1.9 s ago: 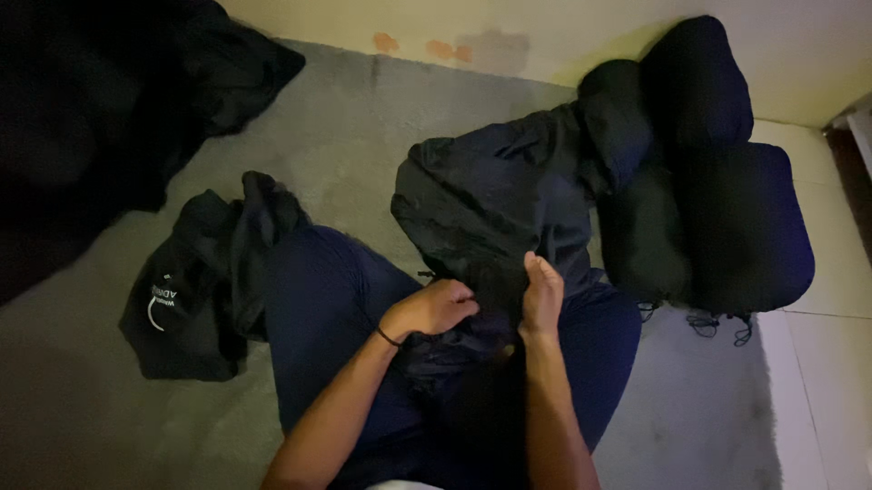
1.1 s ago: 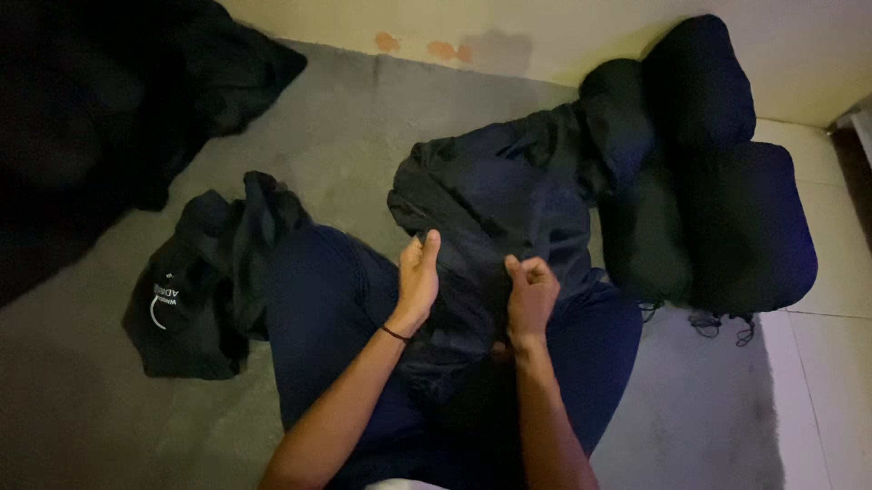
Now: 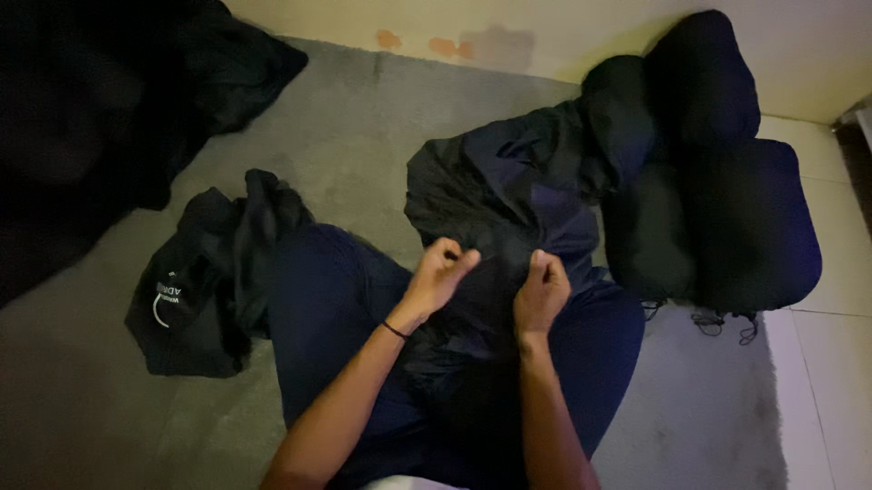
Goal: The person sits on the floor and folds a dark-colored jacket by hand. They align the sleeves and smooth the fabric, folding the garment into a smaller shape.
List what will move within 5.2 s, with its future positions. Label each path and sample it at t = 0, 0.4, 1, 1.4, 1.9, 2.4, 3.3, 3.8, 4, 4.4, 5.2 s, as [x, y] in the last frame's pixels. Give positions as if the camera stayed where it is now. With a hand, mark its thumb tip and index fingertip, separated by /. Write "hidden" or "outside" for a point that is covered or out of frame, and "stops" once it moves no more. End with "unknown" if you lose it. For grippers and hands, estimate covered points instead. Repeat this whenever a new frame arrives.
dark jacket: [495, 226] [495, 228] [502, 250] [486, 167] [455, 199] [445, 194] [437, 203] [443, 210] stops
left hand: [476, 254]/[461, 257] [448, 220]/[456, 255] [460, 129]/[476, 146] [516, 40]/[495, 32] [493, 232]/[468, 267] [455, 257]/[439, 265] [422, 224]/[426, 232] [482, 291]/[487, 288] [454, 256]/[453, 259] [453, 251]/[444, 250] [484, 286]/[480, 265]
right hand: [540, 253]/[529, 263] [495, 278]/[492, 266] [425, 439]/[432, 440] [543, 258]/[531, 268] [526, 248]/[513, 262] [493, 262]/[499, 266] [476, 270]/[471, 286] [503, 258]/[500, 275] [523, 254]/[513, 274] [454, 268]/[449, 282] [491, 261]/[489, 261]

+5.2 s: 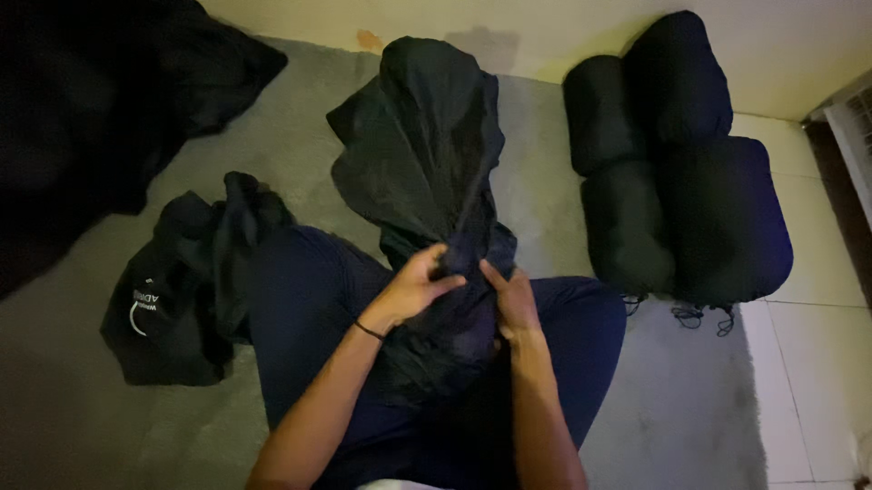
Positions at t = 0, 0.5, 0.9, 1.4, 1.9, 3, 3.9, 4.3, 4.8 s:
dark jacket: [431, 211] [425, 215] [425, 215] [424, 220] [423, 222] [421, 233] [434, 227] stops
left hand: [473, 283]/[468, 262] [437, 240]/[433, 262] [391, 223]/[397, 235] [415, 228]/[411, 248] [442, 262]/[435, 284] [441, 133]/[428, 147] [435, 215]/[436, 223] [443, 247]/[440, 251] [417, 235]/[417, 245]
right hand: [479, 257]/[477, 258] [485, 255]/[478, 274] [468, 269]/[461, 287] [526, 255]/[514, 269] [505, 246]/[486, 256] [480, 329]/[481, 336] [535, 256]/[539, 258] [492, 268]/[498, 256] [518, 274]/[522, 260]

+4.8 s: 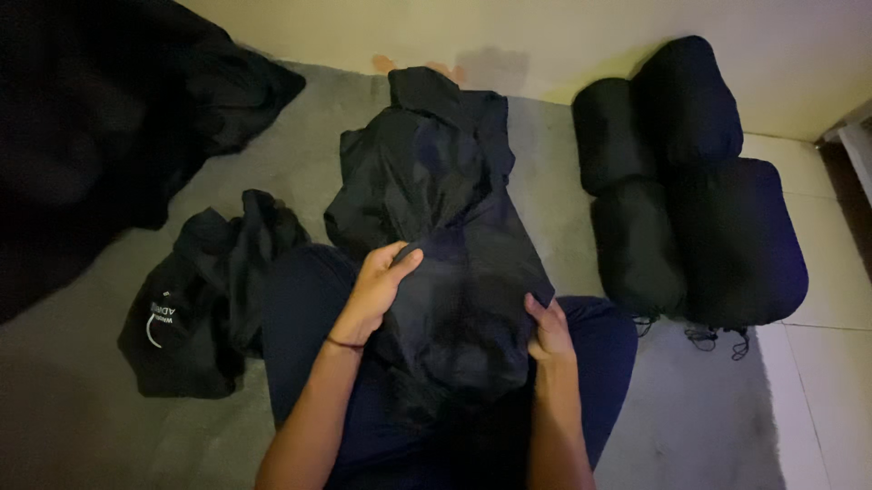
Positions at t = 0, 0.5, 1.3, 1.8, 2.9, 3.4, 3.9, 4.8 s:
left hand: [424, 252]/[424, 262] [418, 275]/[404, 270] [430, 284]/[414, 317] [454, 370]/[421, 301] [423, 293]/[419, 270] [454, 315]/[444, 250] [429, 283]/[422, 235] [430, 283]/[427, 287]
right hand: [524, 292]/[528, 278] [499, 276]/[526, 249] [484, 300]/[486, 308] [476, 309]/[477, 314] [492, 281]/[496, 285] [502, 274]/[505, 278] [473, 288]/[483, 287] [493, 301]/[484, 292]

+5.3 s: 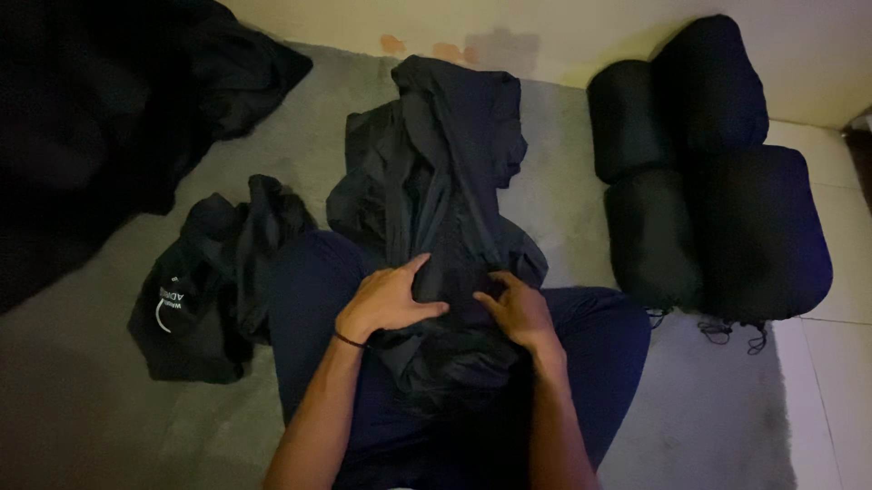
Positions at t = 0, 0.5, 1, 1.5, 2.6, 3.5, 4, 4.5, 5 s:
left hand: [449, 311]/[427, 262] [427, 269]/[425, 276] [414, 250]/[408, 243] [432, 275]/[435, 221] [431, 269]/[414, 225] [440, 313]/[451, 309] [440, 294]/[425, 285] [405, 241]/[407, 247] [423, 283]/[439, 241]
right hand: [475, 295]/[489, 281] [499, 272]/[499, 274] [498, 281]/[510, 276] [504, 284]/[490, 272] [485, 283]/[481, 255] [459, 304]/[445, 282] [421, 354]/[427, 335] [456, 291]/[464, 305] [500, 272]/[494, 284]

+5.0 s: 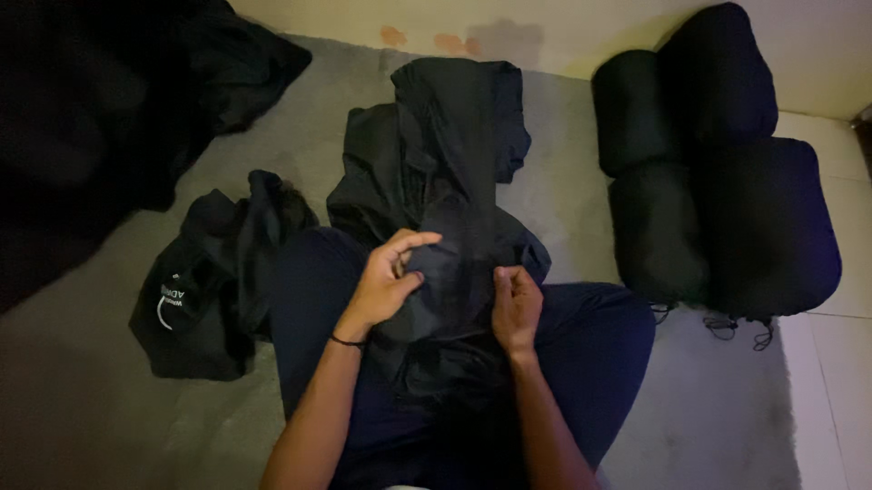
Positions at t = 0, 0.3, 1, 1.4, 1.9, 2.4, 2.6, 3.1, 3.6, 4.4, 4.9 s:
left hand: [424, 281]/[440, 238] [396, 278]/[416, 227] [424, 279]/[404, 293] [430, 269]/[408, 252] [435, 265]/[407, 277] [436, 258]/[410, 279] [424, 247]/[404, 273] [429, 259]/[406, 271] [433, 258]/[404, 277] [428, 252]/[400, 274] [425, 247]/[399, 271]
right hand: [502, 268]/[496, 281] [468, 287]/[479, 277] [469, 294]/[478, 293] [477, 288]/[482, 280] [538, 260]/[532, 263] [538, 261]/[538, 262] [532, 259]/[531, 262] [542, 260]/[538, 264] stops

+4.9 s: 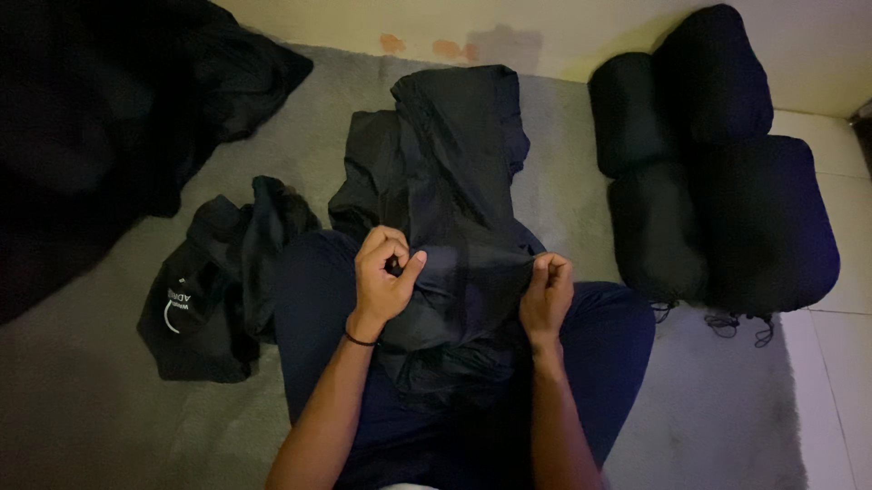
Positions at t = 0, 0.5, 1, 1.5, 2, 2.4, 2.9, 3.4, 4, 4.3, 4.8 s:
left hand: [425, 247]/[401, 270] [414, 242]/[398, 267] [423, 267]/[418, 247] [428, 257]/[422, 264] [424, 261]/[422, 263] [421, 251]/[410, 248] [423, 248]/[421, 260] [415, 246]/[405, 259] [439, 283]/[448, 244] [432, 275]/[430, 232] [428, 264]/[421, 227]
right hand: [545, 258]/[541, 261] [534, 260]/[536, 263] [529, 263]/[548, 256] [486, 268]/[491, 277] [510, 263]/[512, 269] [517, 263]/[522, 258] [527, 264]/[522, 259] [523, 257]/[520, 262] [539, 274]/[533, 262] [530, 253]/[523, 260] [534, 254]/[531, 265]

